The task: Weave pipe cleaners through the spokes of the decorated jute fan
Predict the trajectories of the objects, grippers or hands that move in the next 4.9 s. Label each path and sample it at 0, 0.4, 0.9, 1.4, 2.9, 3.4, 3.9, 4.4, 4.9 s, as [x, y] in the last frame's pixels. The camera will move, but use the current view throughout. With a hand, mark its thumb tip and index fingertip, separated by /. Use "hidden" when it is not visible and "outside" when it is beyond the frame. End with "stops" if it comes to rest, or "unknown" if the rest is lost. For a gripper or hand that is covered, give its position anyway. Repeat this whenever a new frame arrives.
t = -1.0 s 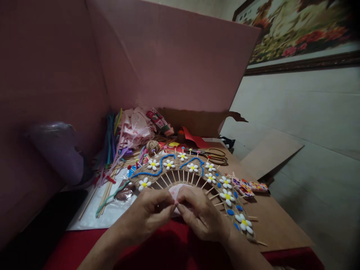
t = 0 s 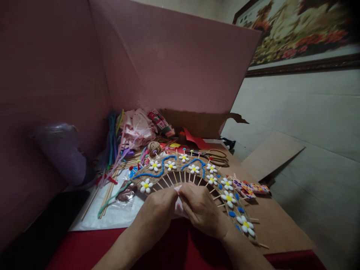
small pink pipe cleaner piece: [177, 197] [177, 192] [174, 190] [177, 191] [177, 190] [176, 189] [175, 187] [180, 193] [181, 195]
left hand: [176, 197]/[178, 207] [175, 195]/[177, 204] [174, 189]/[174, 200] [177, 193]/[178, 202] [173, 192]/[176, 200] [174, 194]/[181, 195] [175, 185]/[175, 188] [181, 199]/[181, 204] [182, 191]/[180, 192]
right hand: [182, 199]/[180, 202] [182, 198]/[178, 197] [179, 201]/[173, 202] [180, 199]/[175, 203] [182, 195]/[176, 194] [181, 194]/[177, 195] stops

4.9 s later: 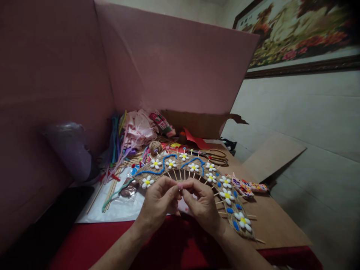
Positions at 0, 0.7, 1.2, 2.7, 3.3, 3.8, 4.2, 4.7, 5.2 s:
left hand: [181, 186]/[179, 188] [176, 189]/[179, 189] [174, 191]/[178, 194] [177, 191]/[178, 198] [179, 189]/[180, 194] [179, 186]/[182, 187] [181, 187]/[181, 186] [180, 189]/[180, 188] [181, 189]/[181, 190]
right hand: [182, 190]/[178, 190] [181, 188]/[177, 190] [181, 192]/[178, 193] [181, 197]/[178, 198] [182, 190]/[179, 193] stops

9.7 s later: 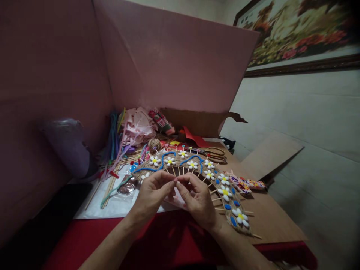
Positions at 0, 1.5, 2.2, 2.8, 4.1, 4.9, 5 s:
small pink pipe cleaner piece: [175, 180] [177, 181] [178, 183] [179, 187] [179, 188] [177, 182] [177, 182]
left hand: [179, 181]/[176, 181] [178, 182]/[179, 182] [179, 186]/[180, 191] [177, 192]/[182, 193] [177, 193]/[183, 195] [181, 184]/[177, 185] [181, 183]/[177, 186]
right hand: [178, 185]/[176, 184] [179, 185]/[177, 189] [179, 188]/[177, 195] [181, 193]/[174, 194] [182, 193]/[176, 197] [180, 183]/[181, 197] [182, 182]/[181, 194]

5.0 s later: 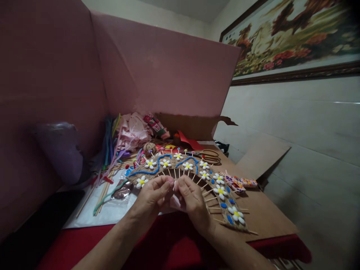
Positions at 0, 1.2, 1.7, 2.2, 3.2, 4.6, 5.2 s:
floral-patterned glue gun: [237, 182] [237, 182] [236, 182] [231, 185] [211, 194] [208, 196] [208, 197]
right hand: [178, 181]/[177, 194] [233, 174]/[221, 165] [249, 187]/[236, 179] unknown

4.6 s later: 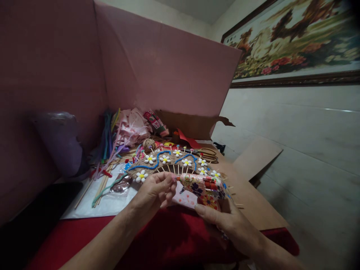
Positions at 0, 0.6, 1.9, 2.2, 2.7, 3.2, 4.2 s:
right hand: [194, 203]/[195, 211] [194, 203]/[197, 213] [195, 204]/[191, 210] [195, 203]/[194, 209] [196, 203]/[191, 208] [197, 202]/[186, 192] [197, 203]/[191, 203]

